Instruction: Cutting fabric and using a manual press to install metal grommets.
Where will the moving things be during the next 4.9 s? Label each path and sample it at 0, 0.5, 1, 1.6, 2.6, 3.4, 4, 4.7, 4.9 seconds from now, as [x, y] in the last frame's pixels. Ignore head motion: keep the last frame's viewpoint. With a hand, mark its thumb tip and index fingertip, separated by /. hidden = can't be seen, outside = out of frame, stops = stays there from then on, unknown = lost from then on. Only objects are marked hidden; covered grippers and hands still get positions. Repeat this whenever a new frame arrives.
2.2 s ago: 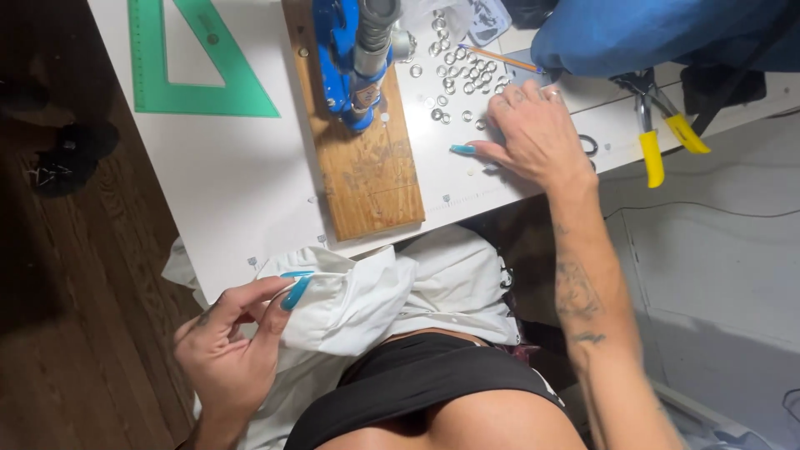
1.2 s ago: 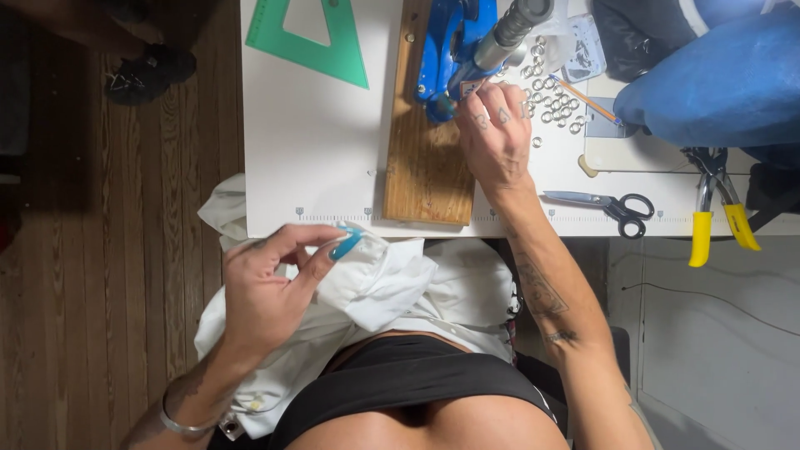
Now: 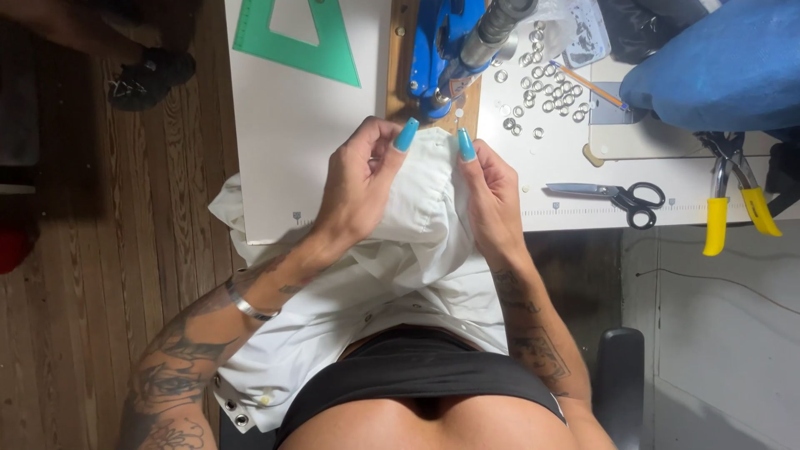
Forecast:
white shirt: [381, 262] [387, 347] [385, 387] [373, 280] [365, 272] [374, 264] [375, 263] [389, 342] [400, 348]
left hand: [403, 140]/[401, 143] [418, 307]/[432, 284] [415, 312]/[425, 289] [397, 126]/[394, 139] [392, 96]/[385, 104] [438, 107]/[445, 82] [449, 101]/[451, 77] [466, 278]/[477, 243] [466, 283]/[480, 258]
right hand: [465, 155]/[451, 165] [429, 312]/[442, 247] [497, 291]/[481, 276] [468, 122]/[457, 145] [465, 85]/[453, 100] [474, 91]/[457, 104] [483, 85]/[455, 94] [518, 242]/[486, 232] [522, 256]/[492, 247]

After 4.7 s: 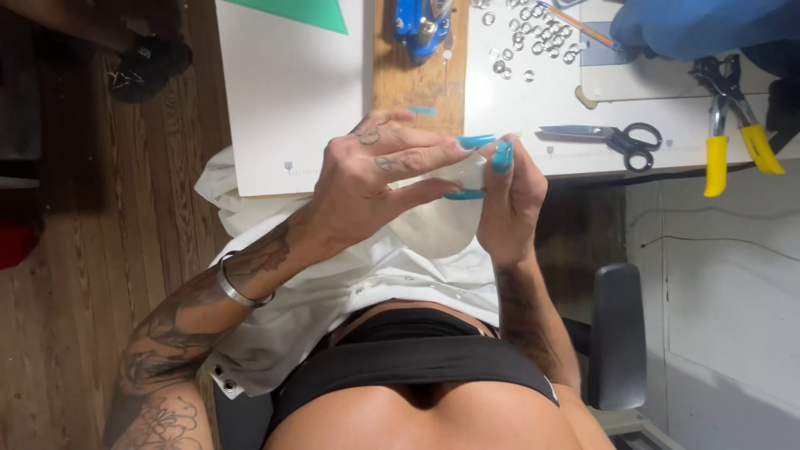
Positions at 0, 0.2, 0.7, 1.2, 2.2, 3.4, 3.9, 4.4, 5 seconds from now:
white shirt: [381, 265] [392, 270] [401, 273] [410, 256] [382, 277] [393, 279] [396, 276] [390, 280] [388, 288]
black-handled scissors: [610, 136] [610, 136] [610, 136] [610, 136] [622, 149] [640, 171] [640, 177] [639, 185] [634, 209]
left hand: [453, 194]/[460, 149] [453, 198]/[464, 164] [445, 194]/[456, 177] [441, 174]/[452, 155] [433, 170]/[459, 135] [439, 184]/[463, 166] [445, 183]/[473, 168] [456, 194]/[490, 183] [456, 190]/[486, 173]
right hand: [504, 156]/[473, 156] [508, 171]/[480, 172] [507, 170]/[486, 183] [665, 163]/[669, 121] [646, 189]/[660, 163] [725, 224]/[707, 192] unknown

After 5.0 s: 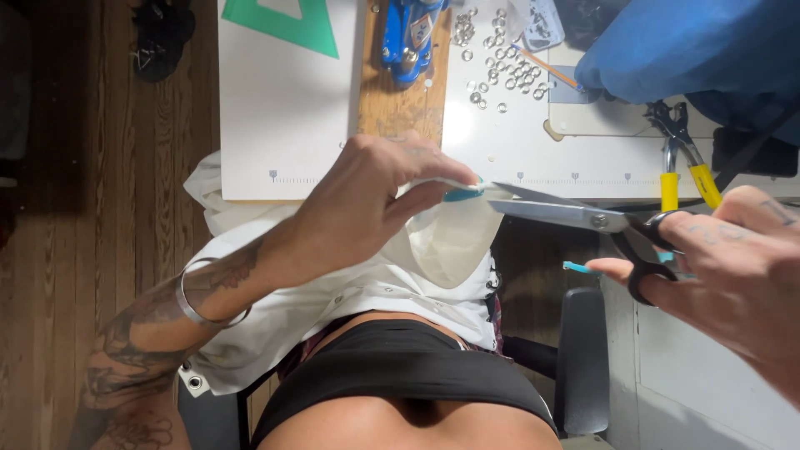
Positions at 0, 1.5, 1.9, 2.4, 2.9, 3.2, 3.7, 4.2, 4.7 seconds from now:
white shirt: [375, 281] [363, 272] [357, 249] [349, 212] [360, 207] [358, 218] stops
black-handled scissors: [609, 221] [597, 195] [601, 161] [600, 159] [596, 145] stops
left hand: [445, 191]/[473, 177] [394, 194]/[406, 166] [345, 138]/[331, 103] [383, 66]/[376, 19] [387, 59]/[371, 19] [386, 62]/[397, 25] [411, 75]/[420, 41] [415, 72]/[419, 44] [417, 66]/[417, 42]
right hand: [610, 268]/[694, 266] [603, 234]/[648, 208] [640, 181]/[649, 155] [647, 175]/[642, 147] [453, 71]/[454, 77] [428, 52]/[431, 75] [438, 52]/[430, 69] [434, 61]/[432, 74] [436, 60]/[433, 71]

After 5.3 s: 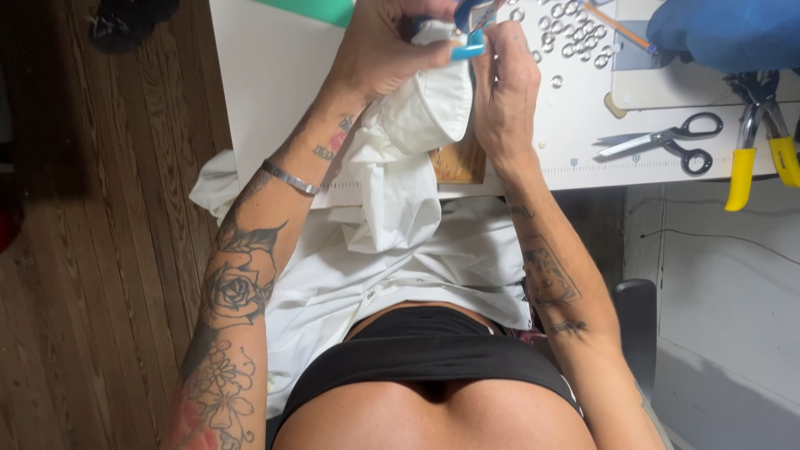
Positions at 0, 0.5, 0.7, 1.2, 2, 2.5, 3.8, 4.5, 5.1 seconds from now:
white shirt: [394, 231] [406, 232] [404, 232] [398, 230] [392, 236] [387, 247] [380, 243] [381, 241] [380, 249]
left hand: [454, 50]/[456, 20] [450, 46]/[454, 13] [448, 49]/[452, 17] [446, 46]/[446, 13] [452, 46]/[451, 18] [449, 50]/[448, 16] [445, 45]/[446, 11] [435, 55]/[447, 15] [404, 84]/[378, 2]
right hand: [480, 43]/[484, 43] [584, 92]/[599, 75] [539, 97]/[551, 57] [509, 99]/[532, 43] [517, 196]/[501, 185] [549, 68]/[546, 56] [470, 54]/[480, 23] [432, 40]/[433, 10] [432, 35]/[439, 37]

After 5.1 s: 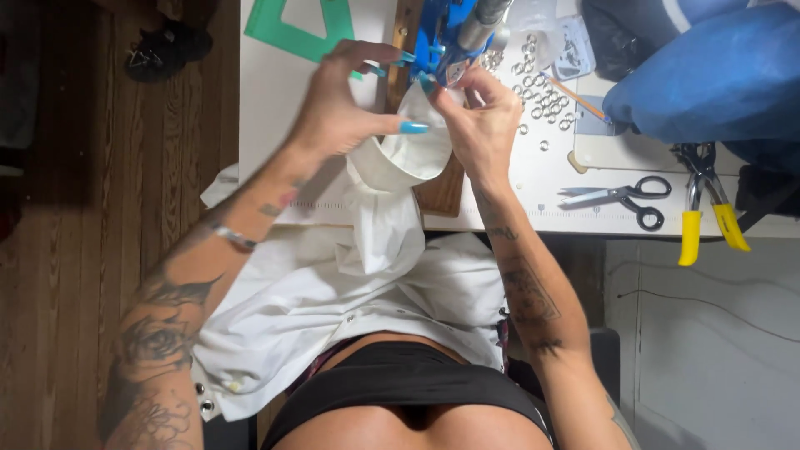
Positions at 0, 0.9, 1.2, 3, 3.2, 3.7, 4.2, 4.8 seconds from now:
white shirt: [375, 269] [382, 256] [375, 262] [449, 189] [463, 208] [428, 271] [410, 285] [398, 293]
metal lever of the blue grommet press: hidden [516, 3] hidden [370, 223] [366, 228] [463, 82] [526, 18] [549, 42]
left hand: [408, 127]/[392, 62] outside [606, 2]/outside [359, 267]/[356, 263] [352, 229]/[349, 224] [462, 68]/[459, 60] outside [430, 136]/[437, 147]
right hand: [434, 91]/[439, 93] [431, 92]/[438, 89] [434, 92]/[439, 89] [452, 97]/[456, 78] [452, 105]/[457, 80] [443, 115]/[448, 94] [449, 136]/[483, 89] [493, 161]/[483, 168]

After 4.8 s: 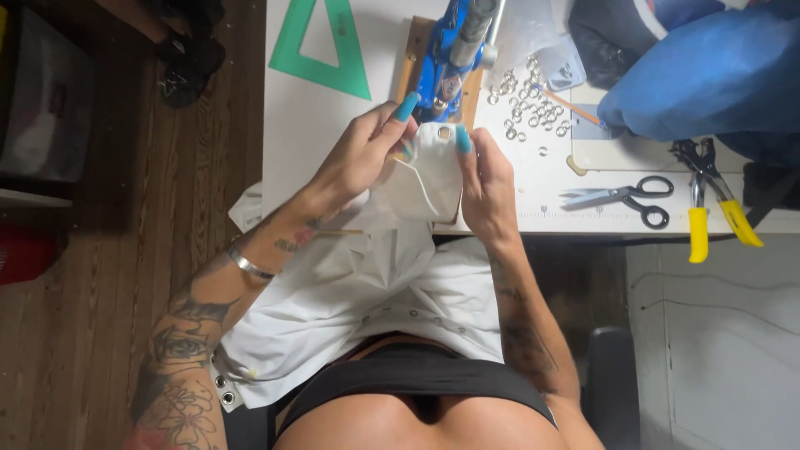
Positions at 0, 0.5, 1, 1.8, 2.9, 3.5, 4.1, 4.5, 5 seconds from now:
white shirt: [381, 269] [379, 295] [382, 305] [396, 281] [367, 326] [372, 385] [373, 324] [380, 295] [386, 294]
silver metal grommet: [444, 132] [446, 197] [461, 191] [481, 181] hidden hidden hidden hidden hidden
left hand: [404, 119]/[414, 133] [444, 196]/[438, 198] [445, 192]/[442, 203] [424, 216]/[418, 227] [400, 266]/[424, 255] [406, 173]/[399, 145] [369, 294]/[349, 301] [370, 279]/[366, 274] [377, 275]/[373, 268]
right hand: [464, 141]/[457, 151] [471, 200]/[459, 200] [464, 200]/[454, 205] [505, 169]/[487, 178] [428, 178]/[421, 154] [514, 232]/[516, 210] [522, 213]/[531, 197] [517, 166]/[551, 145] [516, 194]/[522, 178]

